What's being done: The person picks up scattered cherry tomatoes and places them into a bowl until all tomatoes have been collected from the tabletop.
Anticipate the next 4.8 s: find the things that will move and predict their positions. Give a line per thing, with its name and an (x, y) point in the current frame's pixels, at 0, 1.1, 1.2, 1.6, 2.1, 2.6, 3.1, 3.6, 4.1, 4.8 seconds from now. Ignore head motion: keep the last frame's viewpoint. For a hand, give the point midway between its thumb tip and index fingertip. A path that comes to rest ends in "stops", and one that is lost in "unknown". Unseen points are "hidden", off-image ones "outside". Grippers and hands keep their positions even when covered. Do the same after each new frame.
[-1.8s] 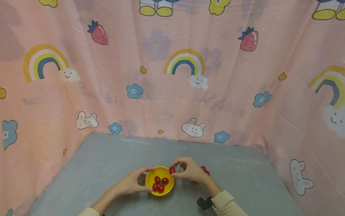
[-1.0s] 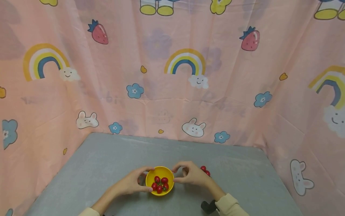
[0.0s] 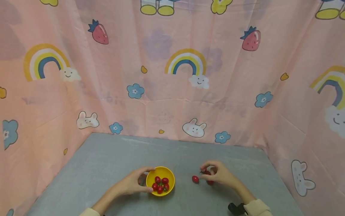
red cherry tomato: (210, 182) (210, 182) (210, 182) (210, 182) (210, 182) (211, 181) (213, 176) (207, 172) (195, 168) (180, 166)
right hand: (206, 172) (214, 181) (214, 181) (213, 181) (213, 181) (214, 181) (215, 176) (209, 172) (199, 169) (183, 167)

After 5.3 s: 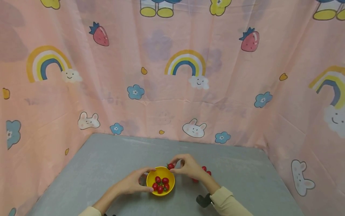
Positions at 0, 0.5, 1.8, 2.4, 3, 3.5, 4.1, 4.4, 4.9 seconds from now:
red cherry tomato: (171, 167) (165, 177) stops
red cherry tomato: (209, 173) (209, 173) (209, 173) (209, 173) (208, 174) (208, 172) (209, 168) (207, 166) (198, 165)
right hand: (175, 167) (171, 171) (209, 169) (211, 171) (211, 173) (211, 172) (212, 168) (210, 166) (202, 165)

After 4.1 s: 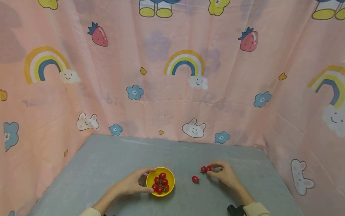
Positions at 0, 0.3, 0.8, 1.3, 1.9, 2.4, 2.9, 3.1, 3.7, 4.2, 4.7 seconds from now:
red cherry tomato: (209, 169) (207, 166) (198, 165) (186, 163) (175, 165) (167, 171) (169, 181) stops
right hand: (212, 168) (210, 167) (202, 165) (190, 164) (180, 164) (172, 170) (175, 172) (181, 171) (205, 168) stops

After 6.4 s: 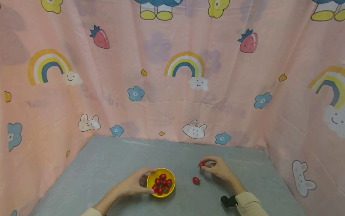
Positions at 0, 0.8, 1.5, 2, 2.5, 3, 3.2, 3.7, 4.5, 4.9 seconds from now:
red cherry tomato: (202, 164) (186, 162) (174, 166) (168, 170) (167, 177) stops
right hand: (205, 165) (190, 162) (178, 165) (173, 170) (177, 169) (193, 169) (197, 171) (198, 177) stops

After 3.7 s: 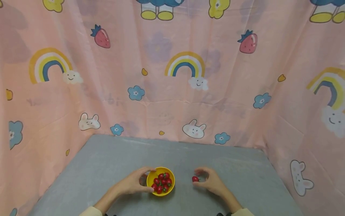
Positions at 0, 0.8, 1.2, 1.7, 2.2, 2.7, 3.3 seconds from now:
red cherry tomato: (195, 179) (195, 178) (194, 176) (193, 171) (186, 167) (176, 167) (168, 174)
right hand: (198, 176) (197, 178) (197, 175) (196, 170) (189, 166) (179, 167) (170, 173)

